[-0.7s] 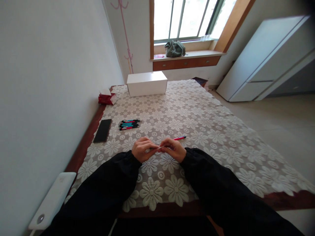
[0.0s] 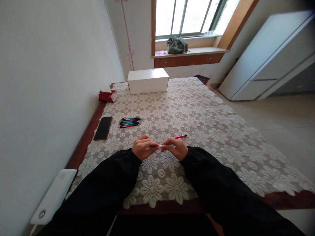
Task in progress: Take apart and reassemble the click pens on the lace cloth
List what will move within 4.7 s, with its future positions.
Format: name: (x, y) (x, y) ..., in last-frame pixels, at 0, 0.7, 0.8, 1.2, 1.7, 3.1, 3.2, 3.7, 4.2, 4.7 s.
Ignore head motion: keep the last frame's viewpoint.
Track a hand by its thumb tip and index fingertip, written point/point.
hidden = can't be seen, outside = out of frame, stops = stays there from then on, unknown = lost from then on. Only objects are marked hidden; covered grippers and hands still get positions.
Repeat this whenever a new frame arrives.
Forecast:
right hand: (162, 147)/(163, 148) (161, 148)/(162, 149) (161, 148)/(162, 149) (161, 148)/(162, 150) (161, 148)/(162, 149) (161, 148)/(163, 150) (161, 148)/(163, 149) (161, 150)/(162, 150) (161, 152)/(162, 152) (175, 138)/(172, 137)

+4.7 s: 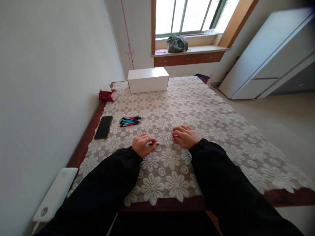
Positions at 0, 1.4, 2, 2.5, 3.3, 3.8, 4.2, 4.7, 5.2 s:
red pen barrel: (176, 136) (165, 142) (171, 141) (174, 136) (175, 140) (170, 139) (166, 142) (171, 139) (173, 138)
thin white ink refill: (160, 144) (160, 144) (163, 144) (164, 146) (160, 144) (159, 138) (158, 141) (158, 138) (157, 136)
left hand: (157, 143)/(156, 144) (160, 146)/(158, 145) (160, 150)/(163, 147) (159, 150)/(163, 149) (159, 146)/(159, 147) (155, 139)/(155, 140) (158, 142)/(156, 141) (155, 139)/(153, 139) (151, 137)/(151, 137)
right hand: (175, 137)/(172, 136) (166, 145)/(162, 141) (172, 136)/(171, 133) (177, 130)/(179, 129) (174, 133)/(173, 131) (165, 140)/(164, 137) (163, 143)/(159, 143) (167, 140)/(164, 141) (169, 138)/(167, 138)

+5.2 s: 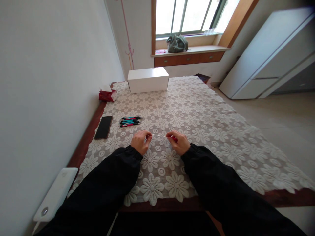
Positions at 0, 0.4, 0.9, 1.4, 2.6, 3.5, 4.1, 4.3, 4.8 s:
red pen barrel: (173, 138) (170, 138) (163, 142) (163, 142) (161, 145) (161, 144) (161, 144) (156, 140) (146, 135)
thin white ink refill: (157, 136) (156, 140) (156, 139) (156, 139) (155, 141) (155, 140) (155, 139) (146, 134) (149, 128)
left hand: (151, 137)/(151, 137) (155, 142)/(154, 140) (156, 139)/(155, 140) (156, 140)/(155, 140) (158, 143)/(158, 144) (158, 143)/(158, 144) (161, 146)/(161, 143) (153, 139)/(153, 139) (149, 136)/(151, 133)
right hand: (169, 139)/(166, 138) (166, 138)/(165, 138) (162, 143)/(161, 142) (161, 147)/(161, 141) (160, 147)/(159, 144) (160, 146)/(159, 147) (160, 146)/(158, 147) (163, 141)/(158, 143) (158, 149)/(153, 144)

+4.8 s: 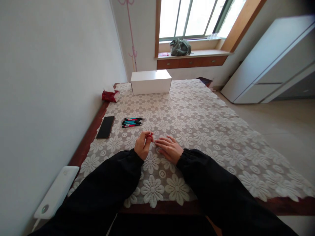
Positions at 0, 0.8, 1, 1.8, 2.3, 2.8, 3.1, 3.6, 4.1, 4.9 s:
red pen barrel: (148, 136) (154, 141) (152, 142) (154, 142) (153, 143) (154, 143) (154, 143) (154, 143) (154, 144) (145, 134)
thin white ink refill: (151, 129) (161, 138) (161, 139) (163, 139) (163, 139) (163, 140) (163, 141) (163, 142) (163, 143) (152, 129)
left hand: (151, 137)/(152, 135) (157, 143)/(158, 140) (157, 143)/(159, 140) (159, 143)/(160, 141) (159, 144)/(161, 142) (159, 144)/(161, 141) (160, 144)/(161, 142) (160, 145)/(159, 143) (160, 145)/(159, 144) (147, 134)/(147, 131)
right hand: (159, 150)/(154, 145) (161, 148)/(160, 149) (164, 144)/(162, 146) (173, 136)/(173, 136) (173, 136)/(173, 136) (169, 138)/(169, 138) (168, 140)/(168, 139) (167, 142)/(168, 142) (166, 143)/(167, 143) (149, 157)/(149, 153)

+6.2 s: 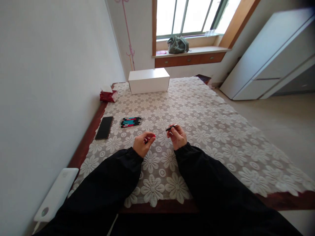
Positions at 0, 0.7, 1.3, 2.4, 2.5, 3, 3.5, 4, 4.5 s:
black pen grip section: (171, 128) (168, 130) (162, 133) (160, 136) stops
right hand: (172, 128)/(171, 128) (169, 129)/(169, 128) (164, 133)/(163, 132) (160, 136)/(161, 136) (160, 136)/(161, 136) (161, 135)/(162, 136) (160, 137)/(160, 134) stops

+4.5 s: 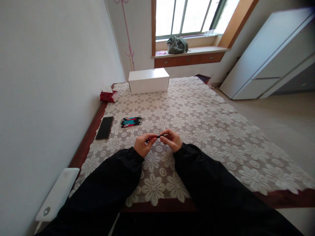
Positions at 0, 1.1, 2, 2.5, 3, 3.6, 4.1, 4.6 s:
black pen grip section: (160, 136) (160, 137) (160, 138) (160, 137) (160, 138) (160, 139) (160, 138) (155, 132)
left hand: (156, 139)/(157, 137) (158, 140)/(156, 136) (159, 143)/(158, 140) (159, 143)/(157, 138) (157, 141)/(157, 141) (157, 140)/(159, 145) (158, 142)/(159, 142) (155, 139)/(155, 137)

